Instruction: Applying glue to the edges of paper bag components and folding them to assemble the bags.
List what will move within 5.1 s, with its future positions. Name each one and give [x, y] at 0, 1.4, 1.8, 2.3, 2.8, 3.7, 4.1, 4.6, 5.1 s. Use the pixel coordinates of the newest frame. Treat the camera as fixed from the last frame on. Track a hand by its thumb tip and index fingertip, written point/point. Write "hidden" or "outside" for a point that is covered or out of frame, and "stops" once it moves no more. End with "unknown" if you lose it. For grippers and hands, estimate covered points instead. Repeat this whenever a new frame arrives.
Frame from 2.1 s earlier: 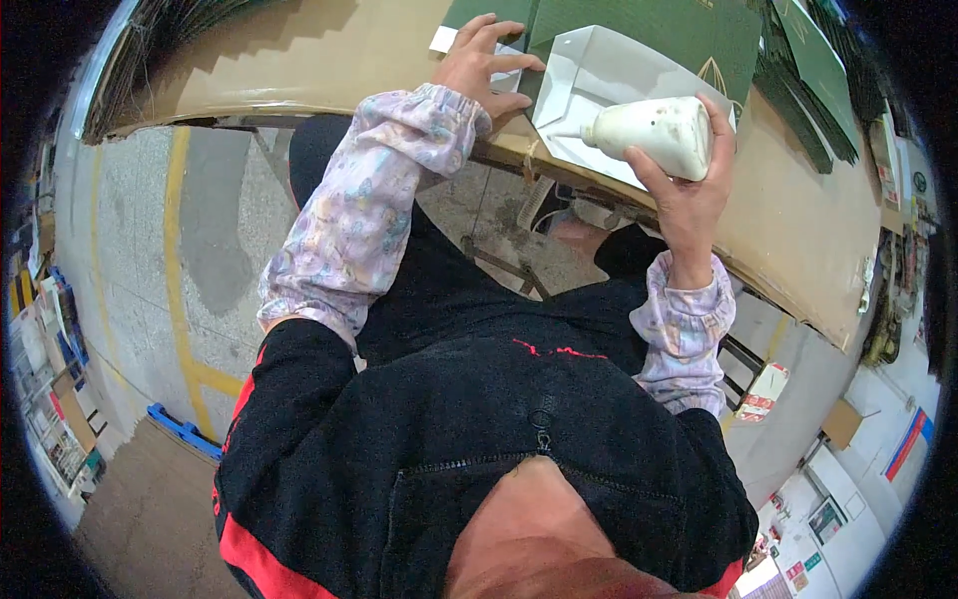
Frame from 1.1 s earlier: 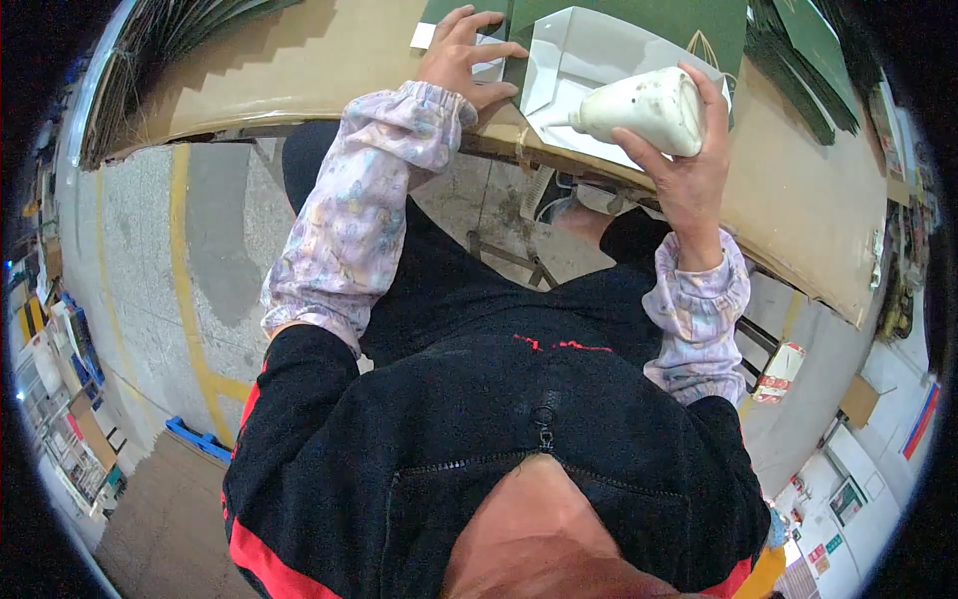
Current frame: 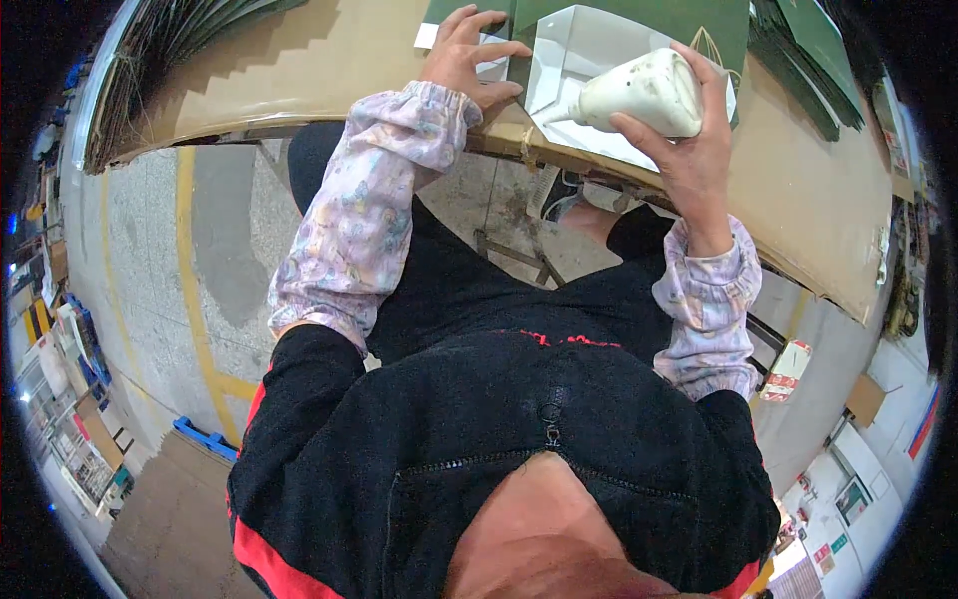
white glue bottle: [638, 94] [718, 146] [747, 163] [768, 181] [800, 216] [798, 222] [793, 218] [779, 214] [774, 211]
right hand: [613, 117]/[672, 51] [678, 154]/[731, 105] [709, 166]/[759, 127] [733, 179]/[780, 149] [783, 213]/[814, 200] [779, 212]/[802, 207] [773, 208]/[799, 204] [756, 205]/[784, 198] [744, 203]/[779, 193]

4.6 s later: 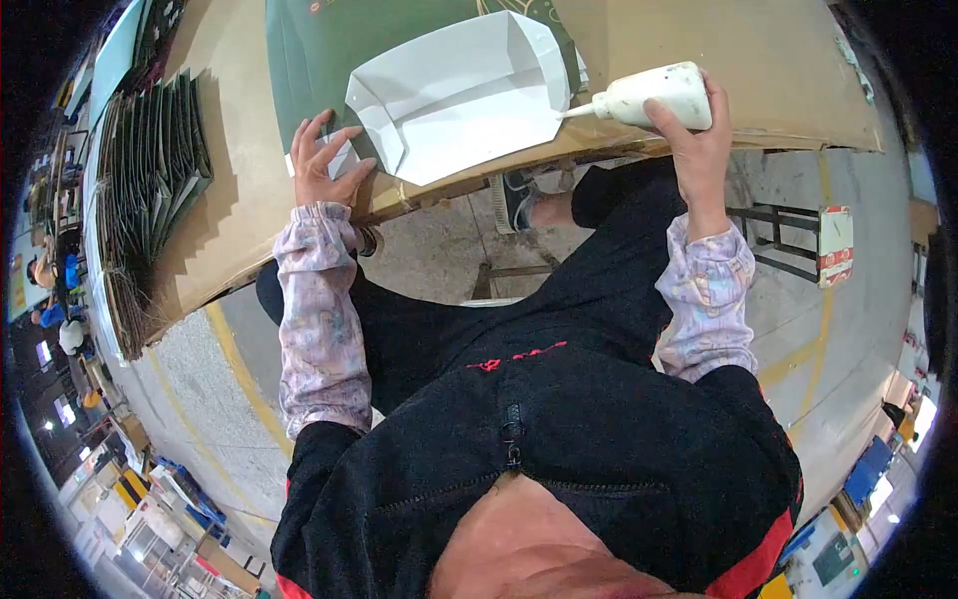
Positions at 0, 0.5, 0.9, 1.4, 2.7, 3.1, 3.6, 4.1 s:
white glue bottle: [654, 97] [639, 101] [632, 102] [650, 106] [750, 81] [790, 88] [767, 100] [770, 100]
left hand: [367, 165]/[358, 130] [371, 165]/[360, 131] [371, 163]/[359, 128] [371, 163]/[360, 128] [371, 161]/[360, 127] [358, 170]/[350, 136] [351, 159]/[353, 134] [353, 141]/[357, 128]
right hand: [650, 103]/[685, 73] [631, 112]/[671, 72] [625, 114]/[668, 69] [637, 118]/[692, 73] [771, 80]/[769, 66] [783, 68]/[790, 75] [757, 96]/[778, 77] [624, 49]/[614, 16]

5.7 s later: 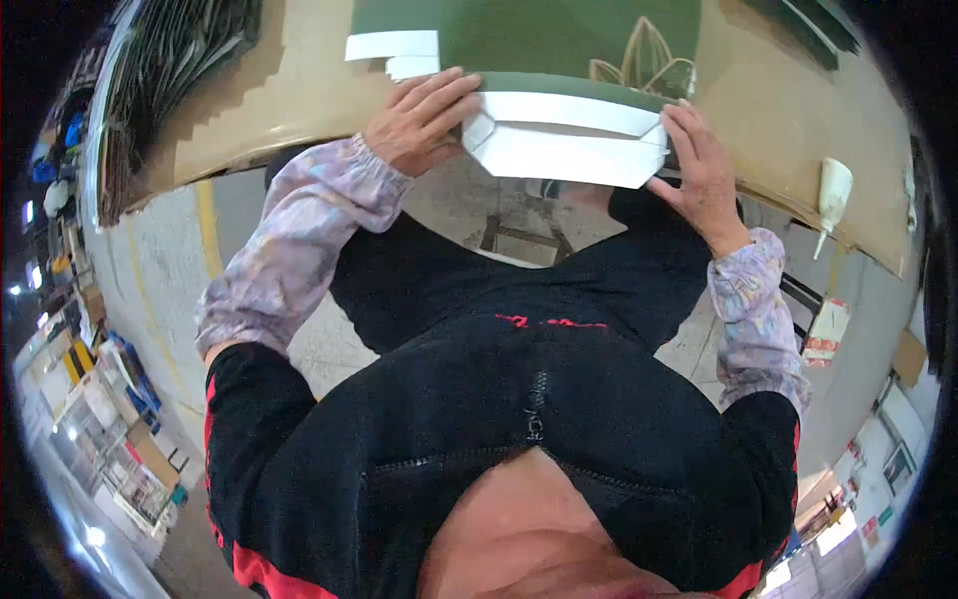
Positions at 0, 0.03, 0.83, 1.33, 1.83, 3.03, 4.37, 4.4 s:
left hand: [444, 154]/[477, 98] [449, 148]/[484, 97] [453, 142]/[479, 117] [449, 143]/[470, 115] [444, 148]/[469, 119] [449, 148]/[471, 117] [515, 130]/[518, 101] [514, 126]/[516, 100]
right hand: [650, 182]/[659, 118] [652, 182]/[663, 119] [651, 169]/[663, 118] [658, 174]/[663, 119] [654, 175]/[665, 121] [658, 162]/[681, 119] [612, 113]/[699, 76] [615, 111]/[706, 81]

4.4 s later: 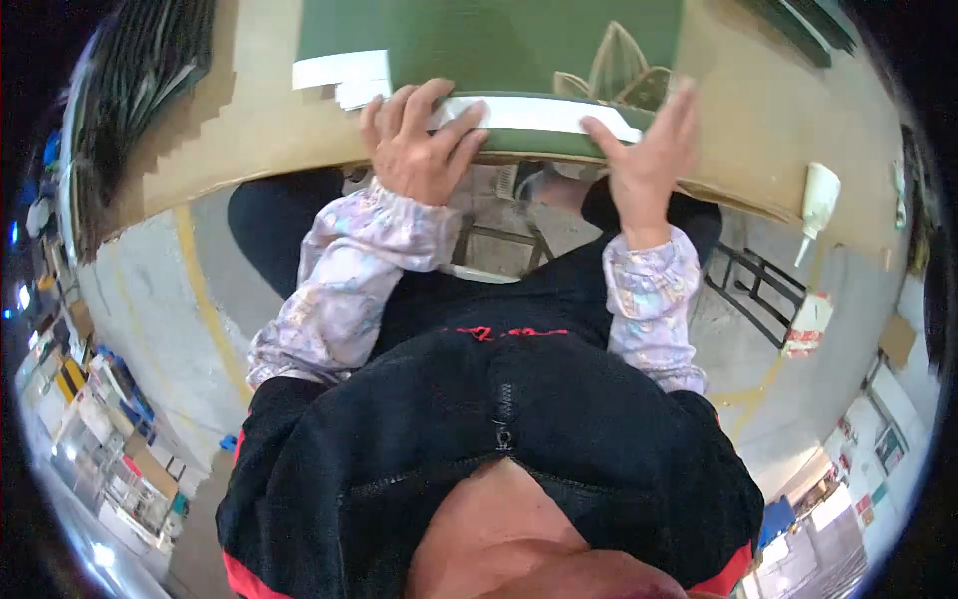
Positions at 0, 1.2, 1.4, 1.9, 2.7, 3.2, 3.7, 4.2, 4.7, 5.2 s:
green paper bag: [528, 52] [556, 5] [545, 7] outside [182, 64] hidden hidden hidden hidden hidden
green paper bag: hidden [106, 275] [106, 275] [106, 275] [106, 275] [144, 82] [136, 199] [41, 287] [112, 153] [261, 67]
left hand: [481, 142]/[482, 116] [498, 169]/[499, 108] [494, 172]/[473, 98] [165, 73]/[196, 43] [159, 9]/outside [439, 88]/[384, 27] [457, 129]/[404, 45] [403, 101]/[353, 40] [416, 148]/[358, 53] [508, 114]/[427, 34]
right hand: [589, 123]/[689, 89] [659, 111]/[694, 107] [669, 111]/[692, 94] outside outside outside outside outside outside outside

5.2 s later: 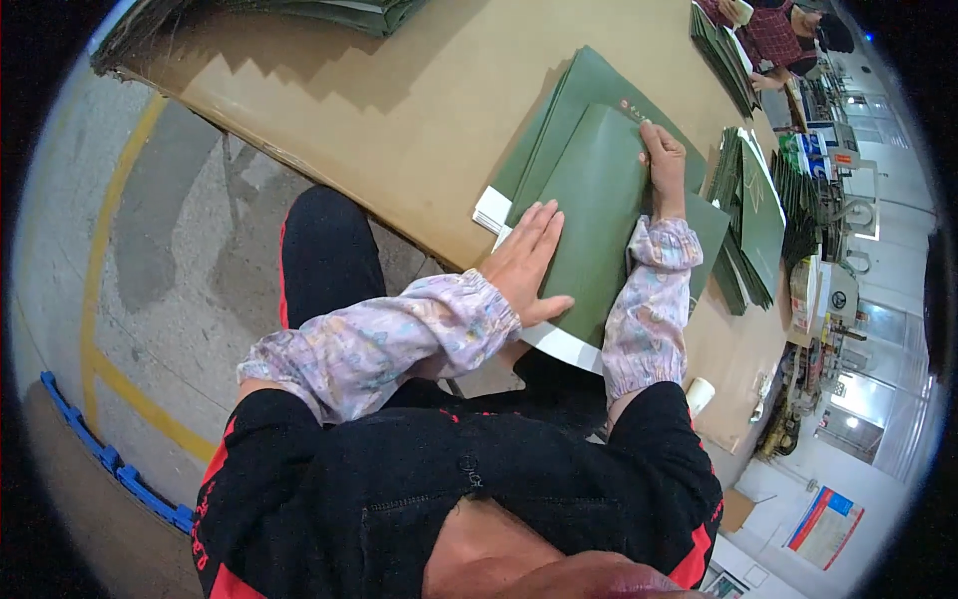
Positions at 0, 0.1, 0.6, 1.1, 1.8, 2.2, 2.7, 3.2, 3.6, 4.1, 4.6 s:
green paper bag: [602, 232] [606, 237] [623, 394] [705, 336] [679, 380] [647, 346] [642, 327] [682, 359] [672, 344] [668, 295] [636, 271]
left hand: [566, 301]/[558, 213] [573, 282]/[559, 197] [600, 202]/[569, 155] [560, 250]/[573, 196] [546, 310]/[562, 279] [531, 321]/[550, 290] [516, 340]/[543, 309] [583, 321]/[596, 264] [549, 304]/[564, 240] [525, 270]/[525, 210] unknown
right hand: [650, 124]/[639, 136] [639, 123]/[632, 137] [606, 121]/[600, 136] [646, 131]/[627, 150] [602, 236]/[608, 245] [593, 216]/[603, 231] [618, 164]/[632, 154] [631, 246]/[675, 219] [663, 300]/[673, 288] [616, 322]/[653, 305] [573, 320]/[588, 298]

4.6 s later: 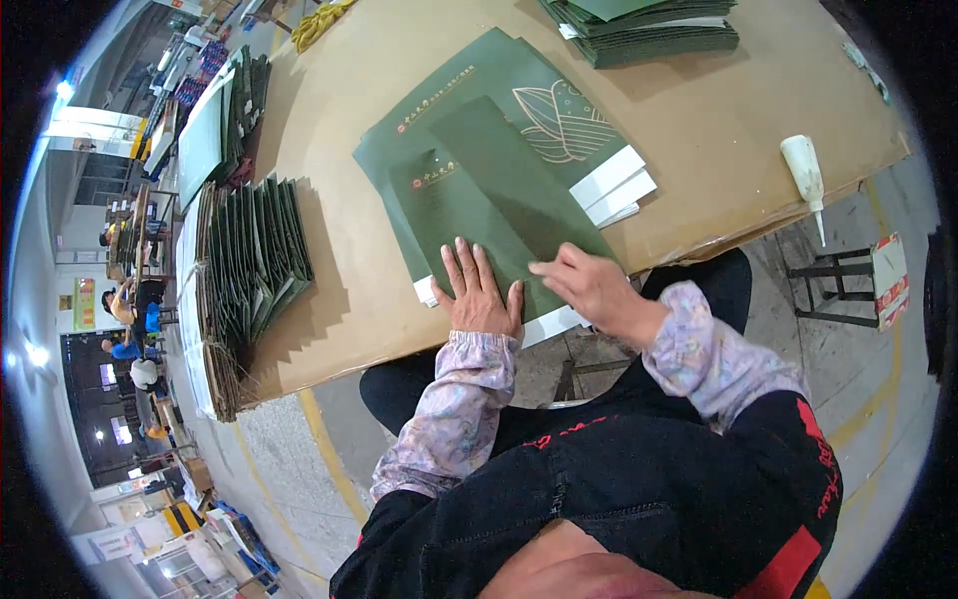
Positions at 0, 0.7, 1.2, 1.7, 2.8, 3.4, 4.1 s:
green paper bag: [491, 217] [501, 220] [504, 210] [511, 211] [540, 204] [520, 209] [530, 207]
right hand: [553, 276]/[543, 250] [501, 91]/[506, 92] [497, 70]/[500, 86] [512, 92]/[526, 91] [642, 223]/[645, 210] [611, 226]/[633, 200] [603, 160]/[591, 142]

